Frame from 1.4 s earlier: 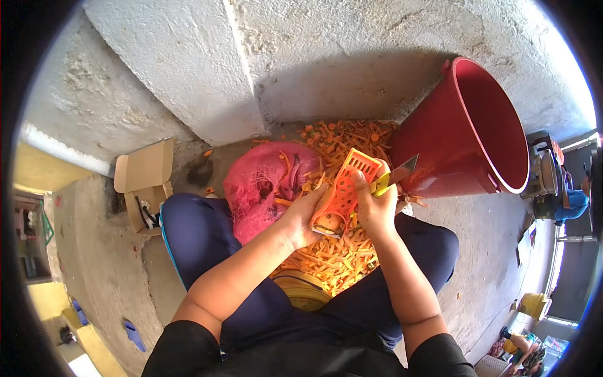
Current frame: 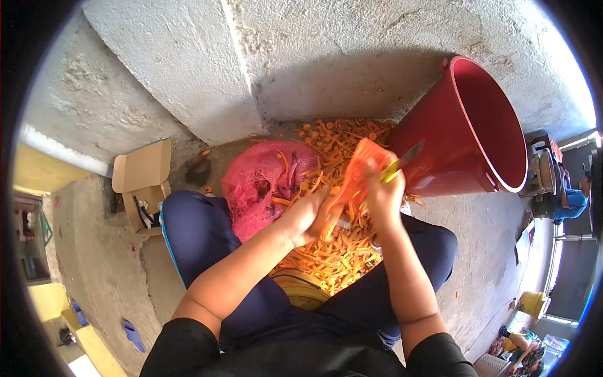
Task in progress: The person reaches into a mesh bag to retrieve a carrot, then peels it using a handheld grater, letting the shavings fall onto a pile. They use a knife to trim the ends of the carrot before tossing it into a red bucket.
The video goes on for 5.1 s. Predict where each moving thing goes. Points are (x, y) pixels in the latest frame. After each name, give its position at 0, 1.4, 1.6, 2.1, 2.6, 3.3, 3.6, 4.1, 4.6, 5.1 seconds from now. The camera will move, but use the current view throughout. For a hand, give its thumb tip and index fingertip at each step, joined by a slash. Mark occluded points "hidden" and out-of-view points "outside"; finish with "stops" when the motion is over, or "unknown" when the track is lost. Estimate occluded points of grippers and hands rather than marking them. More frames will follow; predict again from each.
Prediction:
orange handheld grater-peeler: (356, 179) (399, 157) (378, 173) (346, 192) (381, 175) (392, 168) (342, 194) (372, 179) (393, 162) (343, 194)
knife with yellow-green handle: (400, 162) (431, 153) (422, 161) (392, 179) (429, 165) (436, 161) (387, 184) (418, 170) (424, 161) (388, 179)
carrot: (329, 218) (333, 230) (328, 219) (329, 219) (329, 216) (328, 217) (325, 221) (325, 218) (329, 222) (327, 224)
left hand: (326, 183)/(345, 199) (334, 197)/(348, 214) (327, 184)/(342, 196) (324, 180)/(343, 186) (328, 186)/(347, 199) (325, 186)/(347, 197) (321, 183)/(343, 188) (325, 187)/(344, 198) (329, 192)/(347, 213) (327, 184)/(345, 191)
right hand: (371, 160)/(372, 156) (410, 143)/(411, 144) (389, 156)/(387, 150) (354, 175)/(359, 168) (393, 159)/(393, 155) (405, 152)/(406, 148) (350, 178)/(353, 173) (379, 164)/(382, 160) (404, 149)/(406, 153) (350, 176)/(354, 171)

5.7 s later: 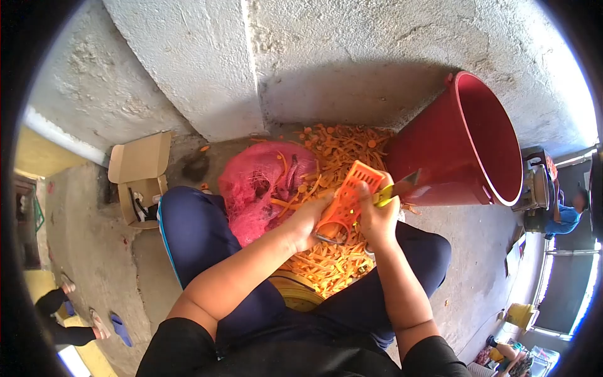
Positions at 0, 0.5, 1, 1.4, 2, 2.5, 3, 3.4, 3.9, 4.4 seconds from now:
orange handheld grater-peeler: (349, 199) (399, 173) (356, 235) (354, 240) (351, 241) (345, 243) (344, 251) (341, 243) (344, 232) (341, 240)
knife with yellow-green handle: (396, 188) (433, 171) (353, 209) (350, 212) (347, 211) (342, 216) (344, 210) (345, 204) (348, 204) (340, 206)
carrot: (330, 227) (330, 219) (325, 198) (328, 203) (328, 201) (327, 207) (340, 226) (331, 206) (321, 195) (321, 194)
left hand: (329, 189)/(348, 198) (347, 207)/(348, 205) (334, 213)/(333, 189) (333, 218)/(335, 193) (330, 215)/(329, 196) (325, 219)/(327, 201) (347, 244)/(349, 219) (341, 221)/(339, 196) (321, 208)/(319, 185) (324, 206)/(318, 185)
right hand: (359, 181)/(363, 176) (413, 160)/(411, 161) (349, 219)/(349, 212) (342, 219)/(346, 216) (338, 215)/(342, 214) (337, 221)/(342, 221) (329, 223)/(329, 214) (330, 209)/(323, 208) (342, 204)/(347, 209) (338, 213)/(341, 213)

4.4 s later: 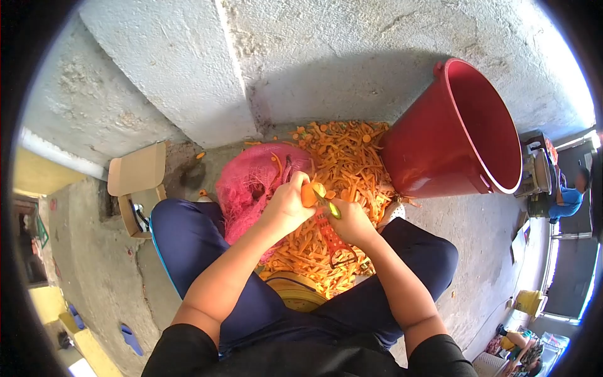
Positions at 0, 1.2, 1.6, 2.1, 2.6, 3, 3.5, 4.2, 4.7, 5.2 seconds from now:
orange handheld grater-peeler: (334, 239) (332, 243) (331, 247) (343, 253) (356, 242) (377, 231) (361, 200) (352, 197) (352, 199) (356, 202)
knife with yellow-green handle: (331, 205) (330, 209) (333, 209) (337, 210) (340, 211) (359, 200) (345, 177) (339, 182) stops
carrot: (310, 194) (314, 202) (332, 221) (335, 232) hidden hidden hidden hidden hidden hidden
left hand: (315, 206)/(307, 186) (314, 213)/(313, 189) (335, 235)/(338, 211) (325, 248)/(328, 230) (324, 139)/(316, 127) (250, 202)/(251, 202) (258, 187)/(259, 187) (265, 192)/(266, 192) (271, 184)/(271, 183) (265, 189)/(264, 187)
right hand: (329, 212)/(333, 212) (324, 214)/(328, 216) (323, 221)/(326, 217) (332, 238)/(336, 233) (350, 219)/(354, 222) (370, 211)/(373, 210) (351, 182)/(357, 181) (350, 185)/(351, 182) (349, 188)/(349, 183) (352, 189)/(353, 186)

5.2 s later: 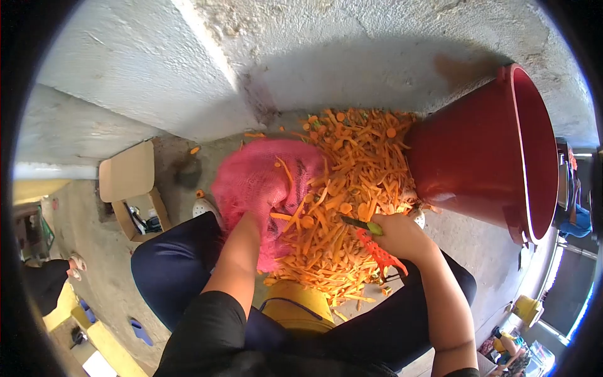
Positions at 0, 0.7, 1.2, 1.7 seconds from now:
orange handheld grater-peeler: (379, 253) (371, 261) (382, 302) (360, 304)
knife with yellow-green handle: (363, 224) (387, 232) (440, 274) (403, 293)
carrot: hidden (267, 239) (325, 309) (335, 307)
left hand: (269, 192)/(269, 189) (261, 242)/(270, 237) (319, 300)/(344, 302) (336, 280)/(358, 287)
right hand: (376, 236)/(378, 228) (371, 246)/(376, 242) (408, 278)/(394, 275) (394, 284)/(380, 286)

